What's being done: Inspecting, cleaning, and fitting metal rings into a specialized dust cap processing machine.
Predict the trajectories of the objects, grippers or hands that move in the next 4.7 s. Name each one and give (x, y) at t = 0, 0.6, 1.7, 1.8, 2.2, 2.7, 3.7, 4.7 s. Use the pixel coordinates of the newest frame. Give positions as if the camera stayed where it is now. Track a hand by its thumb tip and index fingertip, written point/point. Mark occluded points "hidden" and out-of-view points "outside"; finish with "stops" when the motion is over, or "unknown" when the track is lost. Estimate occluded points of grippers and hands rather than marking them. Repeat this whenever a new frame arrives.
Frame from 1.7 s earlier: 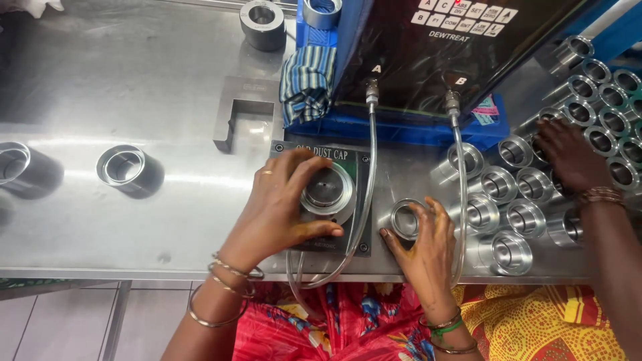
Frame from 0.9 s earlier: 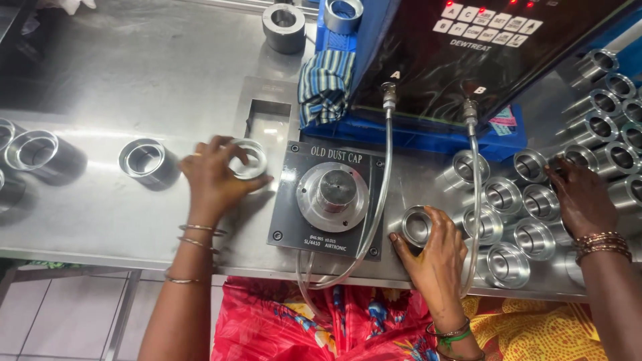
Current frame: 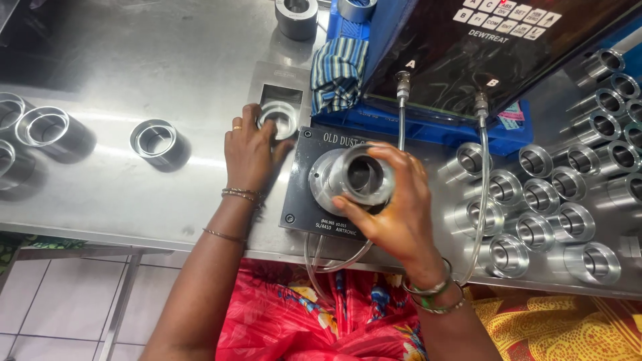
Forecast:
shiny metal ring: (278, 120) (170, 160) (108, 157) stops
shiny metal ring: (366, 175) (352, 174) (362, 174) (364, 173) (280, 121) (271, 146) (281, 111) (201, 162)
shiny metal ring: (485, 216) (485, 216) (427, 214) (428, 213) (428, 212) (428, 214) (353, 173) (347, 180)
shiny metal ring: (471, 159) (471, 159) (471, 159) (471, 159) (471, 159) (471, 159) (471, 159) (448, 191)
left hand: (291, 145)/(275, 134) (199, 176)/(168, 176) (367, 215)/(369, 153) (369, 213)/(369, 156) (310, 152)/(279, 114) (282, 174)/(278, 158) (299, 142)/(282, 123) (231, 176)/(207, 167)
right hand: (337, 197)/(378, 149) (331, 203)/(363, 153) (406, 220)/(434, 196) (407, 220)/(434, 196) (405, 220)/(438, 195) (405, 222)/(438, 196) (324, 197)/(355, 150) (419, 204)/(445, 191)

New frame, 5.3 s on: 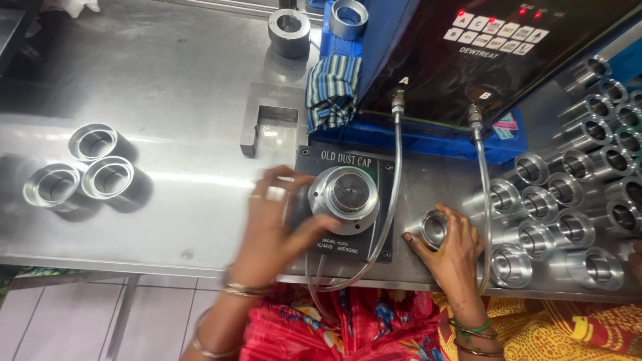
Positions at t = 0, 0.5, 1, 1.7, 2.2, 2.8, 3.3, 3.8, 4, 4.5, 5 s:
shiny metal ring: (351, 192) (352, 191) (283, 142) (275, 139) (277, 144) (146, 192) (80, 174) stops
shiny metal ring: (433, 228) (433, 227) (434, 226) (432, 226) (427, 217) (351, 184) (351, 185) (352, 186) (354, 187) (362, 179) (265, 168)
shiny metal ring: (502, 197) (502, 197) (502, 197) (502, 197) (502, 197) (502, 197) (502, 197) (502, 197) (502, 197) (435, 227) (435, 227)
left hand: (336, 229)/(312, 180) (371, 230)/(358, 163) (317, 170)/(288, 129) (281, 167)/(267, 142) (292, 162)/(270, 157) (174, 205)/(143, 205) (317, 206)/(292, 165) (363, 228)/(338, 162) (364, 230)/(339, 163) (384, 212)/(362, 155) (284, 178)/(262, 170)
right hand: (406, 239)/(440, 207) (405, 235)/(439, 206) (406, 235)/(438, 204) (406, 234)/(438, 204) (395, 232)/(435, 185) (322, 205)/(345, 156) (421, 206)/(451, 181) (417, 217)/(445, 200) (429, 211)/(464, 194) (412, 235)/(439, 210) (410, 236)/(441, 207)

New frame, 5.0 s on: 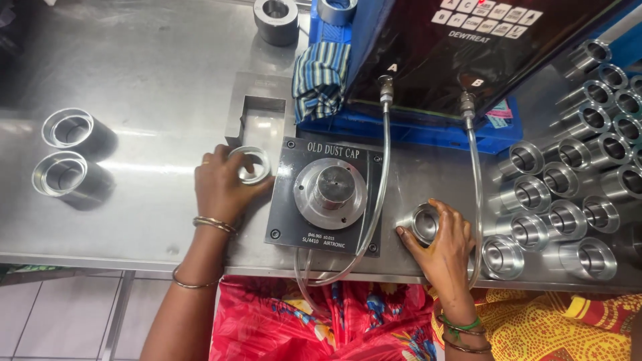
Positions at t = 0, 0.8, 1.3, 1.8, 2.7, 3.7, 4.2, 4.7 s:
shiny metal ring: (250, 165) (260, 124) (259, 124) (185, 180) (87, 175) stops
shiny metal ring: (425, 223) (420, 225) (421, 228) (354, 214) (321, 201) (289, 159) (250, 174) (259, 131)
shiny metal ring: (502, 257) (502, 257) (502, 257) (502, 257) (502, 257) (422, 235) stops
left hand: (271, 175)/(247, 167) (270, 157)/(256, 139) (282, 152)/(266, 139) (212, 178)/(195, 173) (355, 236)/(338, 160) (335, 187)/(299, 132) (269, 193)/(251, 163) (271, 157)/(257, 143)
right hand: (400, 231)/(432, 202) (397, 231)/(429, 202) (397, 233)/(428, 203) (335, 220)/(365, 166) (413, 246)/(448, 223) (393, 247)/(427, 212) (395, 246)/(420, 213) (393, 246)/(421, 213)

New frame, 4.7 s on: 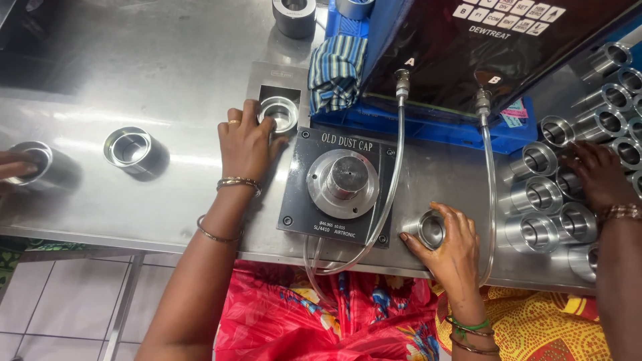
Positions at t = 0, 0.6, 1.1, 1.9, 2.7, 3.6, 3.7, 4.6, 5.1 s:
shiny metal ring: (278, 115) (142, 163) (51, 115) stops
shiny metal ring: (431, 230) (380, 184) (345, 170) (352, 172) (352, 172) (352, 172) (352, 172) (301, 112) (276, 141)
shiny metal ring: (543, 195) (543, 195) (543, 195) (449, 206) (446, 207) (449, 209) (450, 209) (432, 217) (432, 212)
blue striped cloth: (336, 73) (336, 73) (336, 73) (336, 73) (343, 71) (347, 33) stops
left hand: (286, 144)/(272, 129) (167, 171)/(139, 165) (295, 151)/(275, 132) (317, 177)/(297, 135) (360, 72)/(365, 41) (381, 94)/(372, 72) (386, 180)/(380, 127) (342, 142)/(301, 110) (285, 164)/(282, 144)
right hand: (403, 237)/(433, 204) (348, 198)/(378, 148) (319, 189)/(333, 143) (413, 222)/(436, 199) (418, 220)/(431, 205) (422, 220)/(436, 207) (423, 220)/(437, 208) (410, 226)/(445, 196) (414, 224)/(443, 187)

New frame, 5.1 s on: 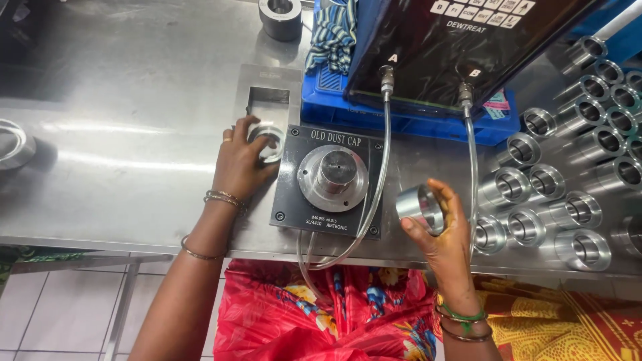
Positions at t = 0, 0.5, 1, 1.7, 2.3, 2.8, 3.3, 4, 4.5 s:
shiny metal ring: (266, 143) (265, 113) (246, 150) (65, 132) (65, 132) (65, 132) hidden hidden hidden
shiny metal ring: (421, 209) (334, 168) (335, 173) (339, 176) (323, 140) (249, 143) (264, 145) (268, 111) (264, 113)
shiny metal ring: (488, 235) (488, 235) (488, 235) (403, 209) (398, 215) (415, 218) (350, 177) (336, 169) (336, 169)
shiny metal ring: (512, 186) (512, 186) (512, 186) (512, 186) (512, 186) (512, 186) (512, 186) (512, 186) (453, 196)
left hand: (276, 166)/(272, 146) (276, 139)/(267, 125) (266, 164)/(248, 154) (345, 210)/(341, 155) (357, 179)/(330, 120) (270, 161)/(248, 134) (278, 167)/(264, 149) (282, 142)/(264, 119) (283, 140)/(270, 129)
right hand: (401, 219)/(429, 182) (306, 194)/(330, 137) (407, 237)/(428, 215) (383, 230)/(412, 192) (381, 235)/(413, 189) (394, 225)/(418, 195) (322, 200)/(347, 144) (405, 170)/(429, 141) (423, 195)/(456, 176)

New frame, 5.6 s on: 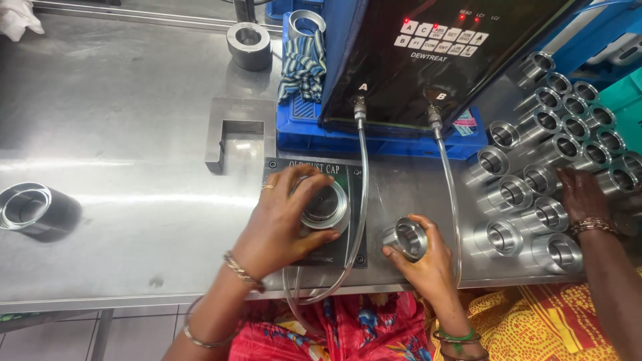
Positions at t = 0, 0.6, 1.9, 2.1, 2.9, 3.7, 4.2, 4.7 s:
shiny metal ring: (321, 204) (282, 151) (239, 164) (204, 199) (72, 197) stops
shiny metal ring: (407, 239) (358, 201) (314, 201) (314, 201) (328, 195) (248, 179) (243, 140) (149, 199)
shiny metal ring: (504, 238) (504, 238) (428, 229) (437, 228) (418, 205) (319, 198) stops
shiny metal ring: (514, 193) (514, 193) (514, 193) (514, 193) (514, 193) (459, 221) (442, 230) (434, 226)
left hand: (335, 238)/(327, 180) (325, 183)/(285, 127) (256, 186)/(234, 180) (222, 222)/(195, 210) (346, 218)/(323, 169) (263, 192)/(247, 183) (252, 166)/(246, 161) (167, 224)/(141, 211)
right hand: (384, 252)/(413, 217) (330, 226)/(360, 169) (401, 246)/(434, 213) (418, 237)/(447, 214) (397, 223)/(430, 188) (409, 185)/(435, 155) (423, 232)/(450, 218) (410, 234)/(438, 212)

